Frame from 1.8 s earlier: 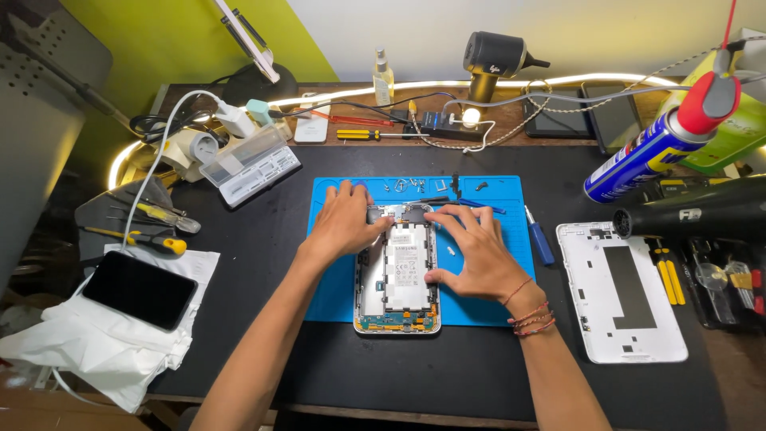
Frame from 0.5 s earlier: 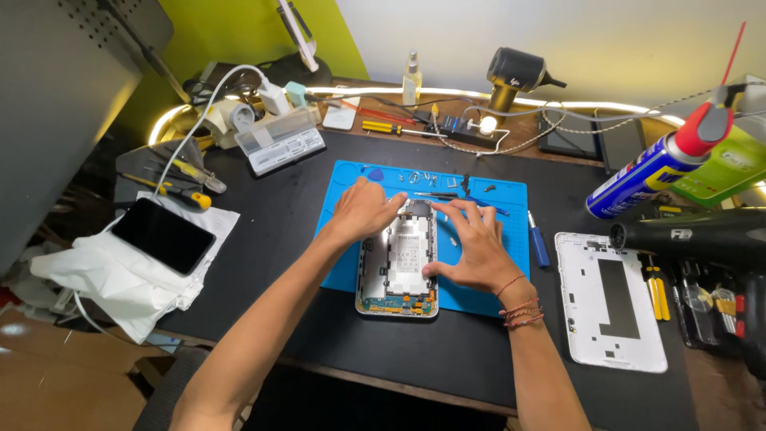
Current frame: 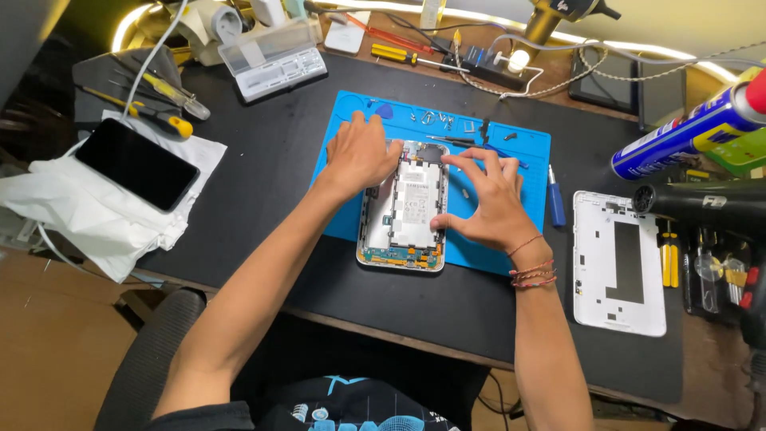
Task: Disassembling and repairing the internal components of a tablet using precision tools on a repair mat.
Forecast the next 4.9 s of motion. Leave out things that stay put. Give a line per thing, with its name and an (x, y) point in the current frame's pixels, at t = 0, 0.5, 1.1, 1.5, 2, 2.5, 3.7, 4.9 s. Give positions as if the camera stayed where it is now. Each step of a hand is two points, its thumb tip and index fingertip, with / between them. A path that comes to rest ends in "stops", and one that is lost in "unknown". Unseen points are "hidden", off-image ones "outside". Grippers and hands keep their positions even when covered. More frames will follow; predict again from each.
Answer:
opened tablet with exposed battery and circuit board: (405, 205) (403, 206) (403, 204) (404, 207) (398, 209) (422, 160) (420, 165) (422, 187)
left hand: (395, 146)/(375, 137) (399, 162)/(368, 144) (386, 150)/(370, 137) (377, 151)/(365, 130) (447, 163)/(447, 126) (355, 94)/(329, 75) (397, 124)/(405, 120) (407, 145)/(413, 143)
right hand: (425, 227)/(443, 160) (424, 226)/(439, 165) (427, 221)/(444, 157) (429, 209)/(459, 134) (457, 182)/(455, 154) (469, 169)/(476, 148) (446, 171)/(440, 149) (450, 168)/(447, 164)

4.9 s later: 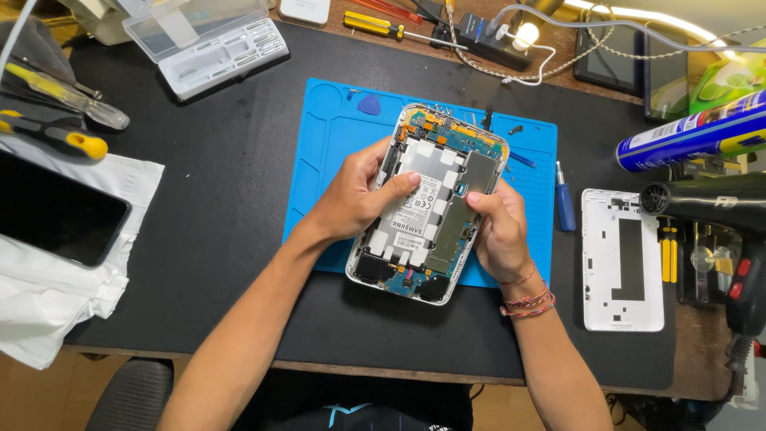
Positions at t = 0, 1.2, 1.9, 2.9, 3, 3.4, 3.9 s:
opened tablet with exposed battery and circuit board: (427, 205) (433, 211) (433, 213) (433, 217) (432, 217) (382, 195) (388, 209)
left hand: (427, 178)/(432, 172) (426, 185)/(433, 164) (429, 188)/(440, 166) (423, 170)/(438, 156) (424, 168)/(436, 155) (377, 143)/(369, 140) (377, 160)/(347, 145)
right hand: (469, 190)/(463, 184) (460, 191)/(467, 204) (472, 188)/(469, 209) (490, 187)/(478, 207) (499, 187)/(482, 205) (542, 165)/(514, 166) (576, 159)/(563, 149)

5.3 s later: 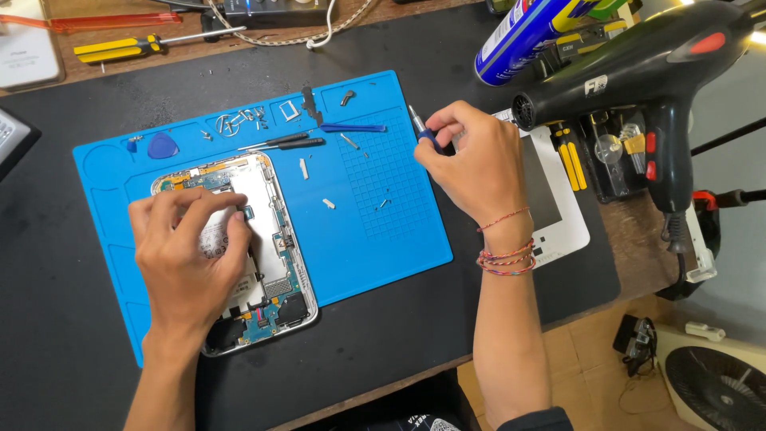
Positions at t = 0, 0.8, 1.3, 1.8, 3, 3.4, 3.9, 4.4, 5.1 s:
blue-handled precision screwdriver: (429, 135) (383, 102) (353, 103) (342, 117) (308, 120) (311, 119) (282, 120) (263, 123) (253, 137)
left hand: (232, 209)/(240, 198) (216, 203)/(214, 240) (218, 207)/(209, 254) (218, 208)/(206, 249) (219, 207)/(202, 249) (218, 206)/(201, 249) (222, 206)/(208, 248) (228, 209)/(213, 244) (209, 160)/(181, 121)
right hand: (425, 140)/(428, 135) (373, 105)/(385, 87) (347, 104)/(359, 89) (334, 117)/(345, 103) (311, 134)/(314, 110) (311, 134)/(318, 108) (285, 131)/(286, 107) (267, 136)/(264, 110) (261, 151)/(260, 128)

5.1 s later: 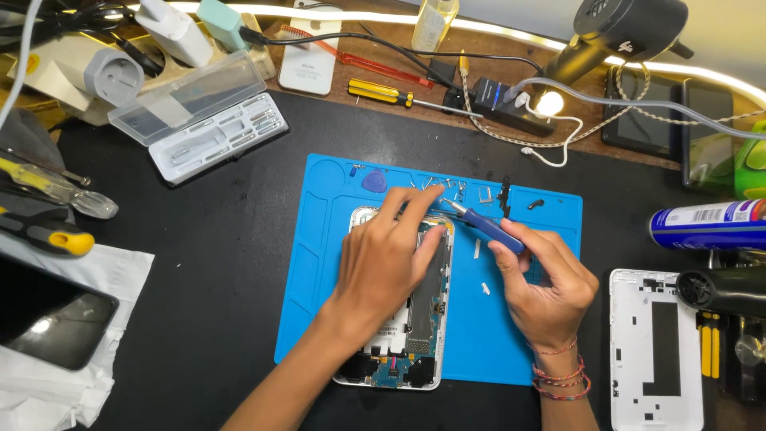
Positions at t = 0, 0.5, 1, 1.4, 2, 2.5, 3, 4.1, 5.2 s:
blue-handled precision screwdriver: (486, 226) (510, 224) (496, 244) (508, 245) (491, 271) (498, 273) stops
left hand: (439, 228)/(439, 191) (450, 196)/(444, 188) (442, 189)/(447, 177) (439, 230)/(454, 207) (438, 279)/(440, 270) (437, 272)/(446, 268) (441, 276)/(445, 268) (437, 275)/(438, 276) (435, 278)/(441, 279)
right hand: (494, 244)/(504, 227) (518, 236)/(527, 220) (499, 247)/(508, 235) (520, 250)/(523, 235) (511, 276)/(511, 259) (515, 276)/(516, 260) (518, 277)/(518, 261) stops

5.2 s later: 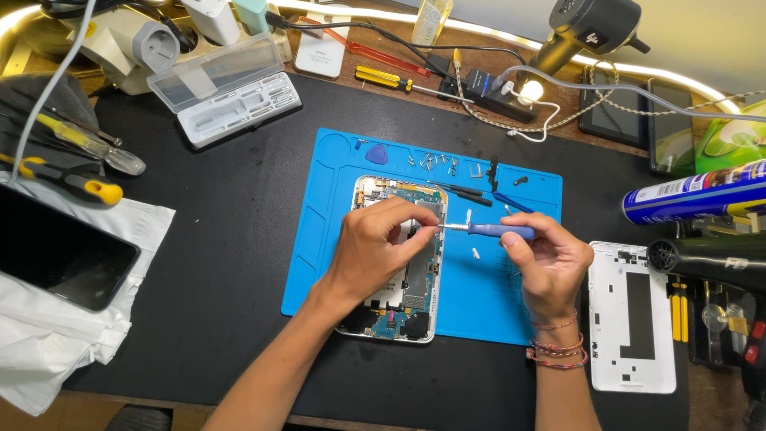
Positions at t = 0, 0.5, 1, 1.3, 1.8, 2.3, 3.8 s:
blue-handled precision screwdriver: (492, 230) (490, 230) (496, 196) (481, 180) (476, 181) (471, 181) (465, 187)
left hand: (433, 225)/(439, 224) (432, 230)/(437, 217) (414, 218)/(420, 203) (418, 220)/(424, 210) (418, 218)/(428, 208) (417, 217)/(425, 209) (427, 212)/(420, 206)
right hand: (509, 231)/(507, 221) (505, 231)/(506, 220) (504, 190)/(506, 183) (482, 177)/(483, 173) (470, 178)/(472, 179) (466, 178)/(467, 181) (465, 185)/(467, 180)

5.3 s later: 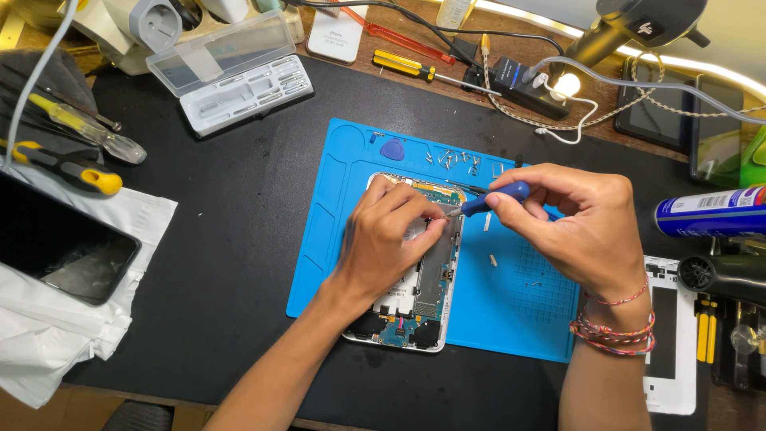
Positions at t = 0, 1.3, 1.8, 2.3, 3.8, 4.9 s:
left hand: (443, 216)/(436, 220) (440, 222)/(440, 211) (454, 219)/(457, 195) (476, 202)/(490, 181) (477, 208)/(507, 161) (478, 210)/(515, 163)
right hand: (490, 198)/(493, 189) (495, 186)/(495, 185) (468, 196)/(503, 198) (491, 191)/(487, 170) (483, 196)/(498, 197) (487, 203)/(498, 189)

